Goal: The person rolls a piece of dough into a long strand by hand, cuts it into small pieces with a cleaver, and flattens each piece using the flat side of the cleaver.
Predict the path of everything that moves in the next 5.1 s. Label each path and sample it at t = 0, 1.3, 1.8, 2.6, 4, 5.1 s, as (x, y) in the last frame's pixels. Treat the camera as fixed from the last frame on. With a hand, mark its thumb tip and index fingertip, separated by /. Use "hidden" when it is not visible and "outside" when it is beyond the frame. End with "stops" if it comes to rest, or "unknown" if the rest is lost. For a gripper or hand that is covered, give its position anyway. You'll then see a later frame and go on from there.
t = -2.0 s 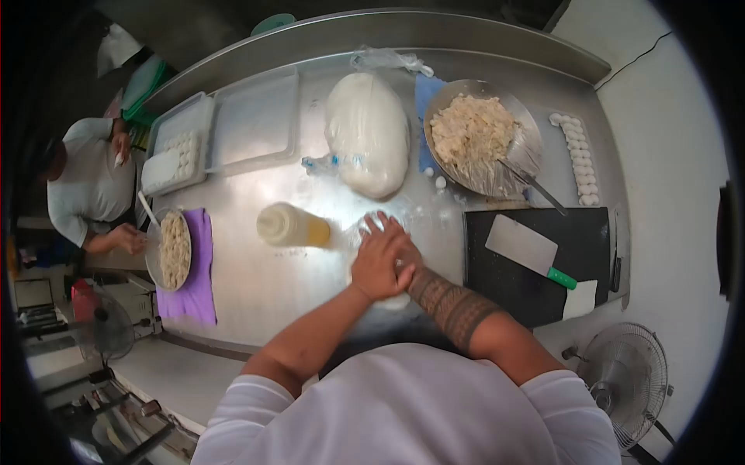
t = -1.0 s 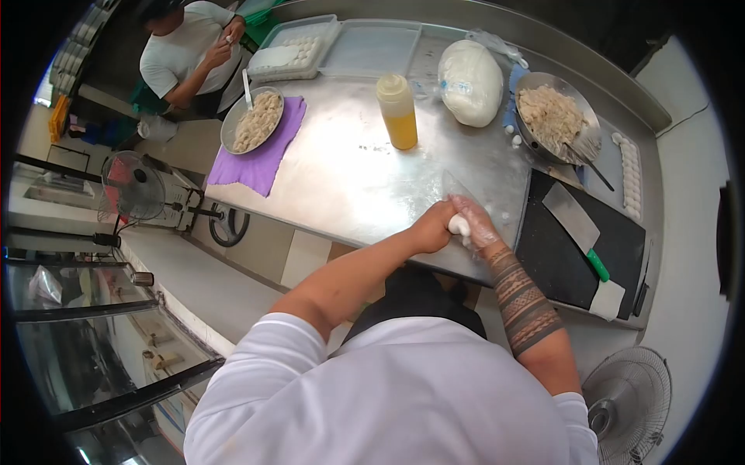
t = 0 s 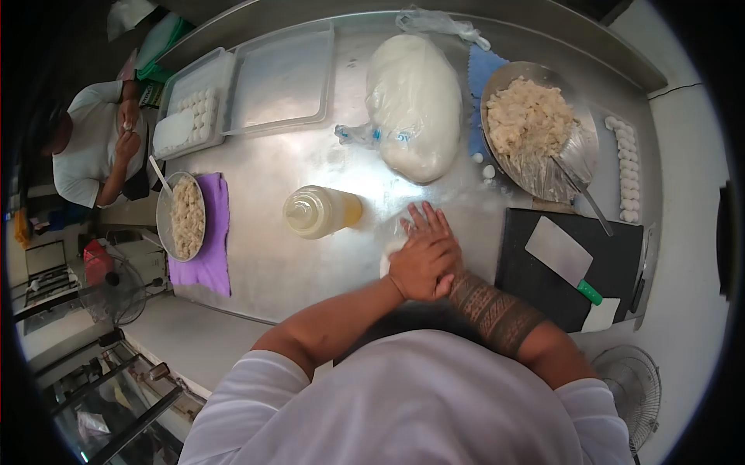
piece of white dough: (402, 260) (410, 301) (415, 302) (410, 256) (397, 289) (430, 283)
small clear plastic bag: (417, 227) (421, 292) (435, 288) (433, 221) (404, 263) (489, 278)
left hand: (452, 276)/(456, 255) (422, 293)/(424, 277) (429, 307)/(424, 271) (406, 175)/(409, 174) (432, 315)/(439, 294) (418, 294)/(415, 264)
right hand: (406, 247)/(404, 217) (400, 296)/(413, 270) (403, 290)/(401, 262) (413, 227)/(420, 201) (399, 286)/(393, 261) (511, 261)/(473, 245)

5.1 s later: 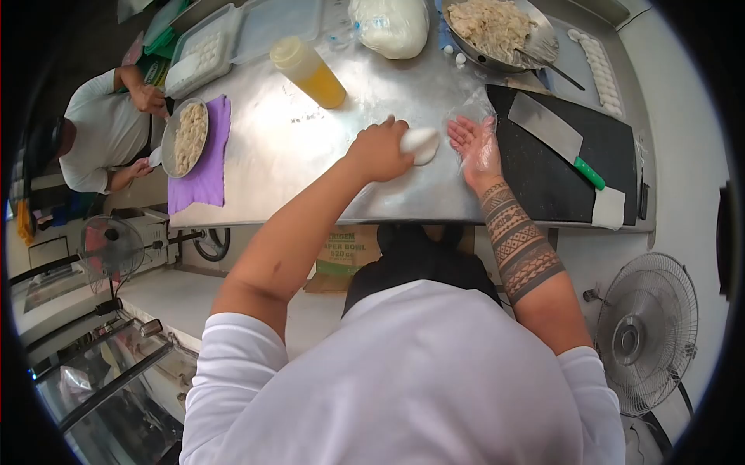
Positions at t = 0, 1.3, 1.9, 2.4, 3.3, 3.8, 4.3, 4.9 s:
piece of white dough: (417, 144) (387, 129) (402, 143) (428, 173) (390, 151) (403, 148) (434, 181) (400, 156)
small clear plastic bag: (477, 142) (384, 110) (465, 114) (456, 158) (401, 136) (425, 113) (487, 166) (415, 155)
left hand: (407, 154)/(400, 128) (410, 119)/(414, 103) (412, 109)/(391, 82) (417, 176)/(419, 155) (435, 165)/(443, 149) (412, 67)/(409, 68) (423, 194)/(426, 166) (389, 161)/(368, 125)
right hand: (491, 113)/(456, 116) (383, 130)/(375, 107) (471, 86)/(444, 92) (445, 131)/(417, 135) (393, 161)/(389, 127) (409, 112)/(417, 88) (501, 151)/(465, 146) (393, 157)/(407, 139)

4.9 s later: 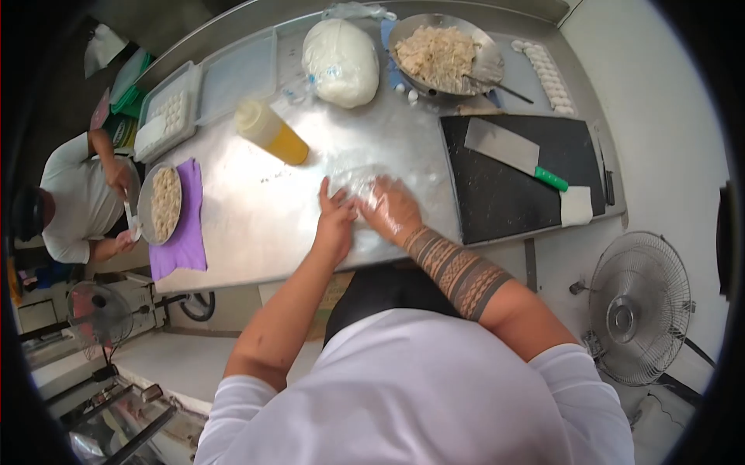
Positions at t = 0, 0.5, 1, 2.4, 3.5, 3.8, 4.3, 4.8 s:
piece of white dough: (368, 203) (359, 189) (376, 191) (353, 215) (395, 192) (409, 215) (359, 208) (345, 187)
small clear plastic bag: (382, 200) (371, 172) (380, 147) (355, 202) (445, 171) (434, 191) (364, 199) (352, 168)
left hand: (358, 210)/(334, 178) (402, 189)/(405, 176) (360, 113)/(366, 115) (394, 225)/(396, 190) (395, 197)/(378, 166) (394, 228)/(398, 200) (364, 207)/(348, 175) (386, 207)/(397, 182)
right hand: (362, 205)/(372, 185) (367, 198)/(358, 173) (382, 127)/(373, 122) (365, 223)/(358, 205) (456, 150)/(425, 158) (433, 165)/(398, 179) (351, 218)/(358, 194) (353, 189)/(340, 171)

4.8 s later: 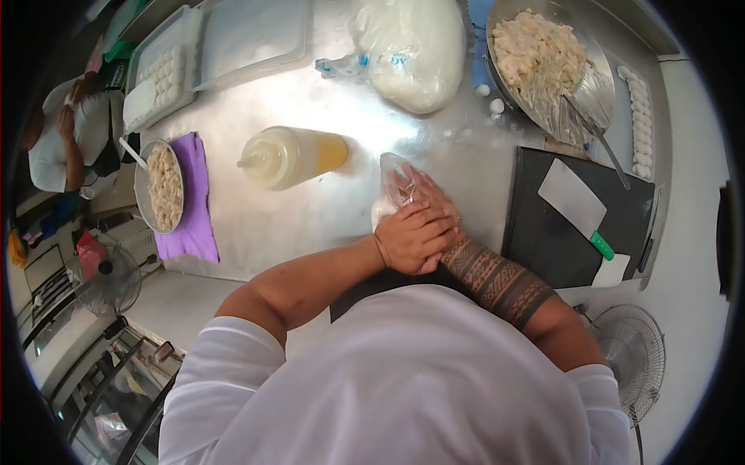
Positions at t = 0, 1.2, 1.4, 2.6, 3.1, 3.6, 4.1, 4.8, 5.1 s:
piece of white dough: (390, 214) (445, 276) (434, 262) (427, 219) (446, 225) (426, 255) (395, 254) (416, 227) (429, 227)
small clear plastic bag: (402, 186) (500, 249) (455, 256) (419, 156) (504, 237) (442, 246) (401, 228) (433, 176) (508, 213)
left hand: (434, 254)/(456, 232) (423, 286)/(445, 258) (431, 268)/(443, 250) (453, 212)/(460, 186) (436, 226)/(430, 191) (420, 250)/(433, 233) (441, 294)/(450, 277) (438, 124)/(428, 124) (437, 221)/(427, 183)
right hand: (399, 214)/(386, 187) (504, 230)/(474, 221) (441, 245)/(428, 225) (407, 189)/(404, 154) (523, 225)/(487, 207) (426, 247)/(427, 219) (392, 256)/(396, 223) (451, 159)/(427, 139) (532, 204)/(486, 180)

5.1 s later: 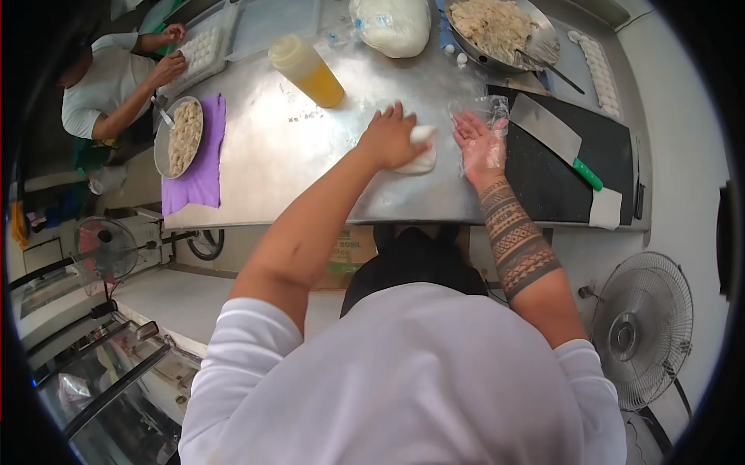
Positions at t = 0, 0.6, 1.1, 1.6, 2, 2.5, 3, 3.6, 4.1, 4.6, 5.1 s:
piece of white dough: (414, 150) (407, 159) (387, 166) (412, 132) (417, 133) (435, 181) (398, 157) (394, 128) (416, 134) (434, 181) (394, 167)
small clear plastic bag: (483, 133) (418, 151) (386, 153) (392, 91) (482, 129) (470, 175) (409, 149) (404, 106) (485, 127) (470, 170) (404, 158)
left hand: (420, 141)/(409, 113) (419, 167)/(410, 136) (433, 192)/(447, 169) (442, 110)/(440, 90) (435, 86)/(412, 68) (419, 192)/(430, 169) (397, 169)/(391, 133) (441, 142)/(452, 123) (436, 82)/(423, 66) (414, 197)/(426, 162) (392, 164)/(389, 141)
right hand: (500, 115)/(460, 111) (397, 146)/(410, 139) (391, 172)/(388, 153) (401, 105)/(398, 79) (495, 113)/(475, 112) (470, 147)/(437, 149) (395, 159)/(408, 138) (409, 121)/(403, 99) (478, 107)/(466, 104) (470, 140)/(433, 147) (391, 167)/(395, 149)

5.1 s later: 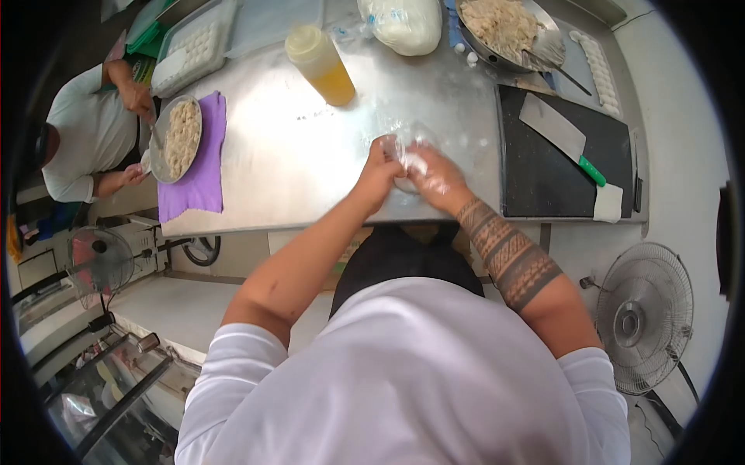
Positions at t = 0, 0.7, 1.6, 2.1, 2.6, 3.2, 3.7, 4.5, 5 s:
piece of white dough: (412, 166) (403, 124) (425, 138) (425, 138) (425, 138) (434, 144) (448, 180) (409, 166) (388, 131)
small clear plastic bag: (419, 157) (410, 112) (458, 181) (426, 96) (406, 74) (420, 66) stops
left hand: (412, 164)/(406, 140) (456, 136)/(462, 109) (452, 166)/(456, 168) (402, 76)/(399, 83) (382, 45)/(374, 48) (428, 133)/(411, 106) (449, 189)/(421, 146) (456, 192)/(450, 146) (443, 119)/(429, 73)
right hand: (408, 167)/(410, 148) (417, 123)/(413, 99) (512, 177)/(479, 183) (450, 120)/(452, 84) (420, 73)/(426, 47) (434, 90)/(441, 72) (419, 205)/(415, 163) (404, 185)/(396, 145) (387, 145)/(381, 103)

